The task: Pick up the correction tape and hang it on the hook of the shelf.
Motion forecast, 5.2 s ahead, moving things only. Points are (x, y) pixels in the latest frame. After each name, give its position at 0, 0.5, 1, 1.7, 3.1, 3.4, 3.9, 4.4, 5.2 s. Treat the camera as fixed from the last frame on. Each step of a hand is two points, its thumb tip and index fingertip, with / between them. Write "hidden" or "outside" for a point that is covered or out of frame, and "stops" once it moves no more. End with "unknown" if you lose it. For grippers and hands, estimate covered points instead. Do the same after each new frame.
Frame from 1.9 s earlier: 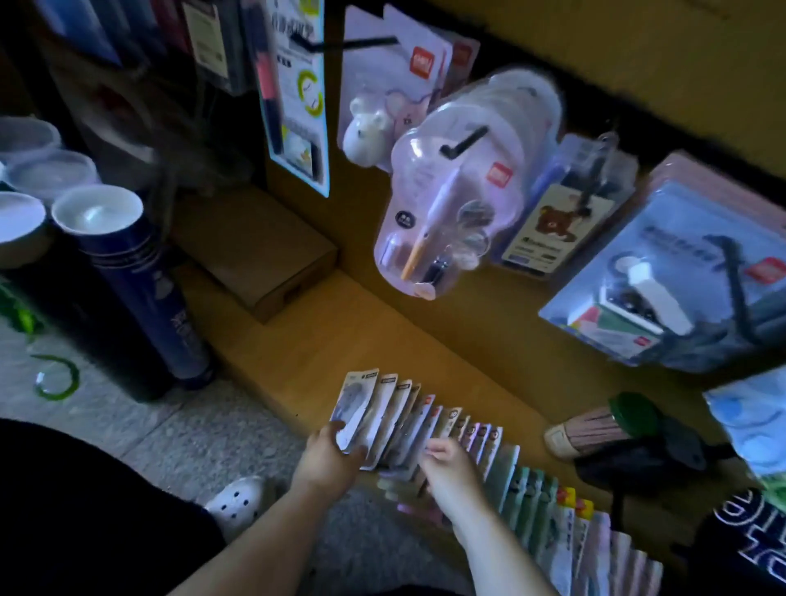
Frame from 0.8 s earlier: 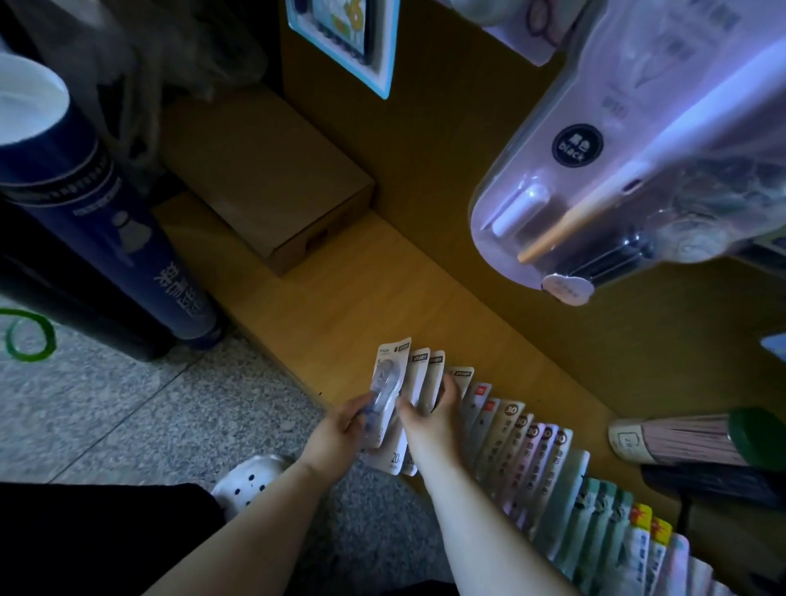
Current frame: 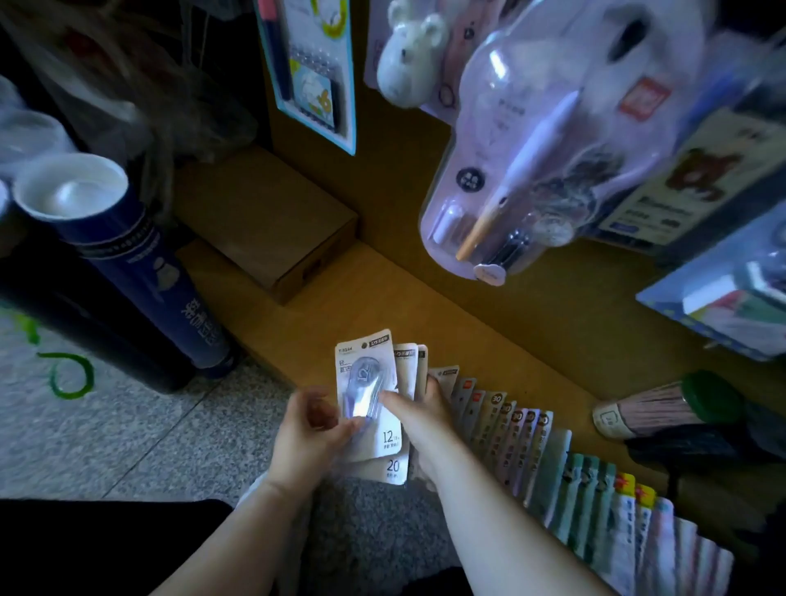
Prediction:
blue 12m correction tape pack: (367, 393) (261, 541) hidden hidden hidden hidden hidden hidden hidden
yellow 20m correction tape pack: (400, 412) outside hidden hidden hidden hidden hidden hidden hidden
right hand: (375, 392)/(396, 374) (316, 509)/(328, 357) unknown

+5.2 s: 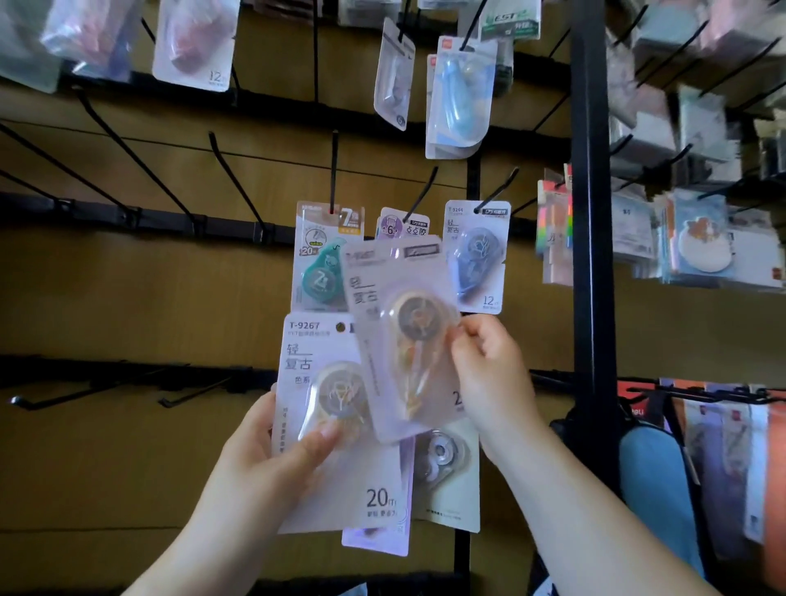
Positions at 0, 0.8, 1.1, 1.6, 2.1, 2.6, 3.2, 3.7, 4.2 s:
yellow 20m correction tape pack: (409, 338) (521, 234) (528, 229) (524, 237) (470, 259) (452, 254) (452, 254) (452, 254) hidden
yellow 20m correction tape pack: (336, 424) (327, 426) (328, 427) (334, 435) (311, 425) (342, 391) (527, 252) (504, 244) (474, 256)
left hand: (338, 428)/(340, 391) (334, 433)/(330, 393) (334, 434)/(330, 397) (344, 445)/(334, 402) (319, 441)/(320, 392) (348, 378)/(337, 356) (382, 438)/(359, 378) (359, 433)/(355, 408) (344, 442)/(346, 409)
right hand: (449, 322)/(439, 332) (563, 245)/(553, 265) (563, 243)/(554, 250) (564, 227)/(550, 226) (495, 275)/(499, 267) (366, 347)/(374, 379) (566, 218)/(549, 230) (536, 226)/(526, 217) (510, 250)/(496, 262)

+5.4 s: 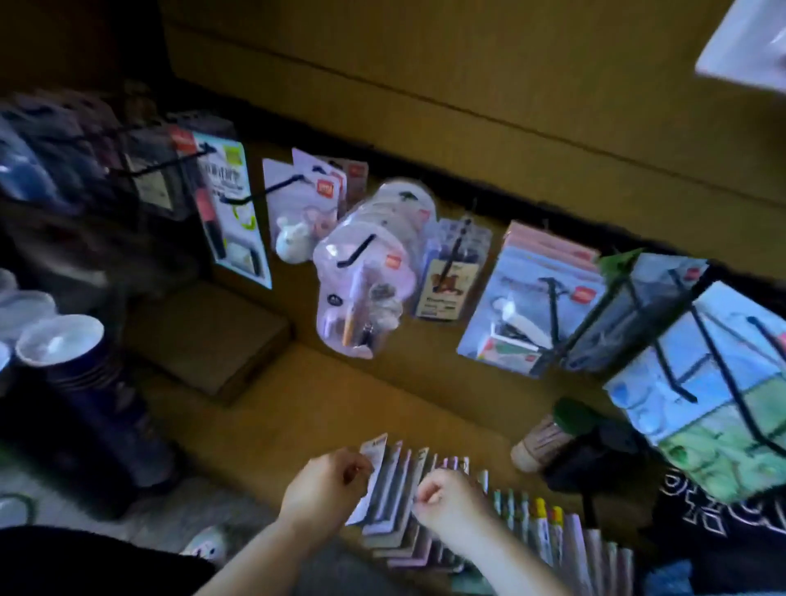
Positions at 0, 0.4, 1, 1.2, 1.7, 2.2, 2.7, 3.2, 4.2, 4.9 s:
yellow 12m correction tape pack: (370, 477) (364, 472) (358, 462) (357, 466) (360, 469) (330, 462) (364, 541) (532, 506) hidden hidden
pale blue Deli correction tape pack: (386, 482) (386, 482) (371, 465) (369, 467) (376, 466) (374, 460) (370, 447) (355, 394) hidden hidden
pale blue Deli correction tape pack: (398, 489) (398, 489) (382, 461) (378, 463) (387, 468) hidden hidden hidden hidden hidden
yellow cartoon correction tape pack: (411, 495) (411, 495) (396, 459) (395, 461) (401, 468) (374, 442) (429, 489) (520, 454) hidden hidden
left hand: (365, 465)/(379, 466) (346, 486)/(347, 472) (348, 473)/(350, 468) (347, 474)/(355, 474) (354, 486)/(352, 478) (351, 466)/(325, 455) (368, 589)/(352, 455) outside/(469, 374) unknown
right hand: (413, 499)/(419, 508) (406, 504)/(418, 475) (351, 490)/(372, 467) (353, 484)/(367, 461) (354, 479)/(399, 466) (341, 460)/(350, 451) (389, 519)/(380, 507) (576, 469)/(671, 444) unknown

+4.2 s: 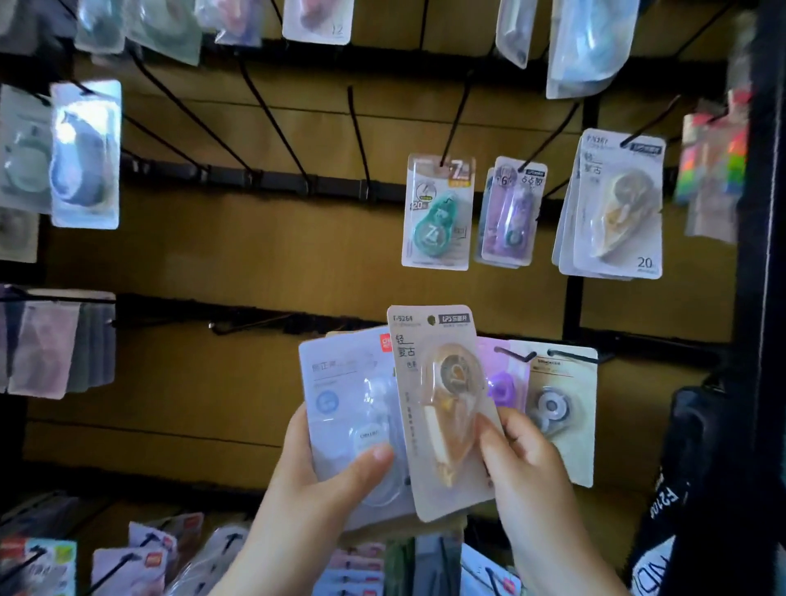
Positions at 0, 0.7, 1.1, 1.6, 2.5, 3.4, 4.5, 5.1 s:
yellow 12m correction tape pack: (445, 410) (676, 166) (683, 160) (679, 155) (605, 206) (598, 204) stops
pale blue Deli correction tape pack: (354, 424) (402, 323) hidden hidden hidden (229, 448) (293, 402) (326, 399)
pale blue Deli correction tape pack: hidden hidden hidden hidden hidden (293, 391) (201, 475) (179, 478)
yellow cartoon correction tape pack: (411, 528) (461, 338) hidden hidden hidden (311, 543) (286, 512) (254, 461)
left hand: (400, 463)/(361, 384) (431, 366)/(386, 287) unknown
right hand: (465, 411)/(450, 430) (709, 181)/(702, 192) (715, 178)/(691, 187) (700, 178)/(677, 186) (615, 227)/(623, 224) (271, 425)/(287, 417) (314, 384)/(322, 382) (342, 382)/(351, 383)

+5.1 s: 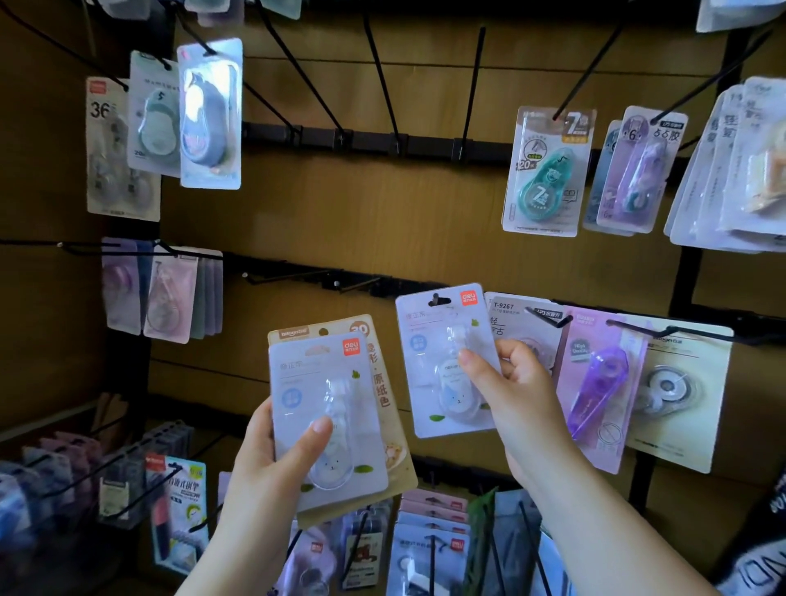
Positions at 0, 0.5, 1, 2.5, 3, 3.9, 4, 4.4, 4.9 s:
pale blue Deli correction tape pack: (451, 360) (440, 335) (401, 321) (401, 321) (401, 321) hidden hidden hidden hidden
pale blue Deli correction tape pack: (327, 420) (334, 414) (363, 414) (440, 351) (435, 337) (426, 334) stops
yellow cartoon correction tape pack: (383, 412) (389, 411) (419, 466) (340, 430) (331, 428) (476, 166) (489, 121) (479, 111) (475, 150)
left hand: (332, 421)/(318, 376) (338, 420)/(319, 371) (373, 425)/(347, 377) (302, 402)/(320, 393) (294, 401)/(314, 394) (457, 212)/(433, 166) (470, 168)/(441, 121) (457, 157)/(455, 143) (399, 203)/(393, 175)
right hand: (458, 345)/(468, 347) (442, 329)/(469, 321) (387, 401)/(390, 411) (480, 332)/(471, 353) (472, 331)/(463, 335) (530, 130)/(501, 150) (545, 80)/(520, 102) (524, 87)/(515, 116) (510, 122)/(506, 151)

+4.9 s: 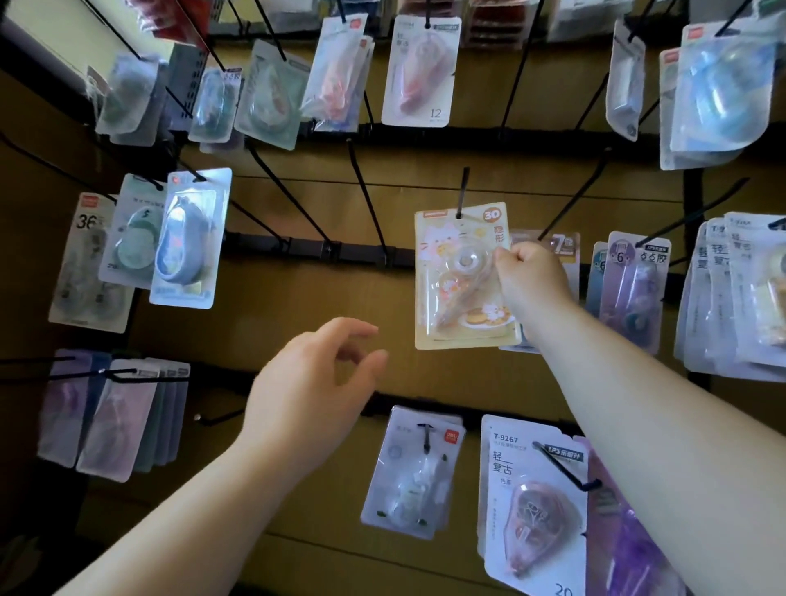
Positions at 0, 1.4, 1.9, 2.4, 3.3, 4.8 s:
yellow cartoon correction tape pack: (465, 276) (448, 289) stops
left hand: (384, 337)/(379, 305) outside outside outside outside outside
right hand: (499, 247)/(497, 276) outside outside outside outside outside

